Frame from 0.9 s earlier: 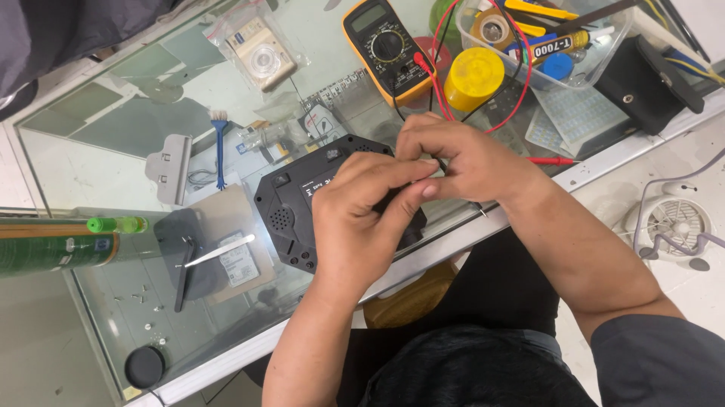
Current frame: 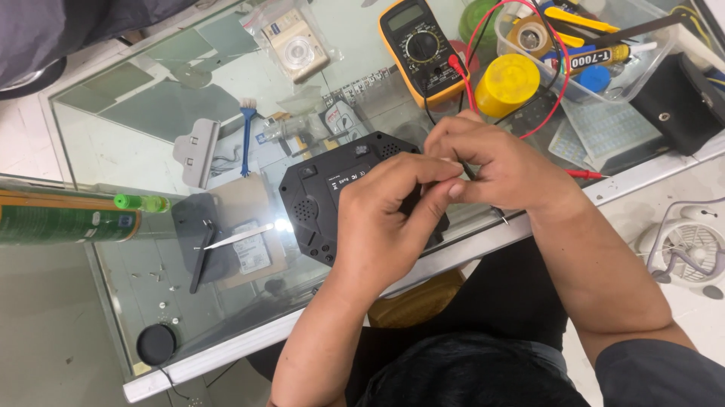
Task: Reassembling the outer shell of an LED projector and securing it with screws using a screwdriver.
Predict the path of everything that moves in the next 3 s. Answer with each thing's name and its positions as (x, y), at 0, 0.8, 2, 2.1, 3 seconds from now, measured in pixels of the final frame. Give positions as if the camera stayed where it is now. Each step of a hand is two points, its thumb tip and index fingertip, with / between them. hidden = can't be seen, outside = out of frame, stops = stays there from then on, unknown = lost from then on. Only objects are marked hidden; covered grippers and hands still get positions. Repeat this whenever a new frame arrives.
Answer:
green-handled screwdriver: (464, 171) (482, 59) (420, 114) (415, 132) hidden
left hand: (455, 184)/(453, 178) (356, 175)/(358, 134) (364, 162)/(368, 137) (363, 160)/(367, 135) (426, 128)/(456, 115)
right hand: (445, 193)/(445, 183) (459, 86)/(448, 46) (417, 133)/(388, 105) (414, 147)/(397, 137) (427, 144)/(417, 144)

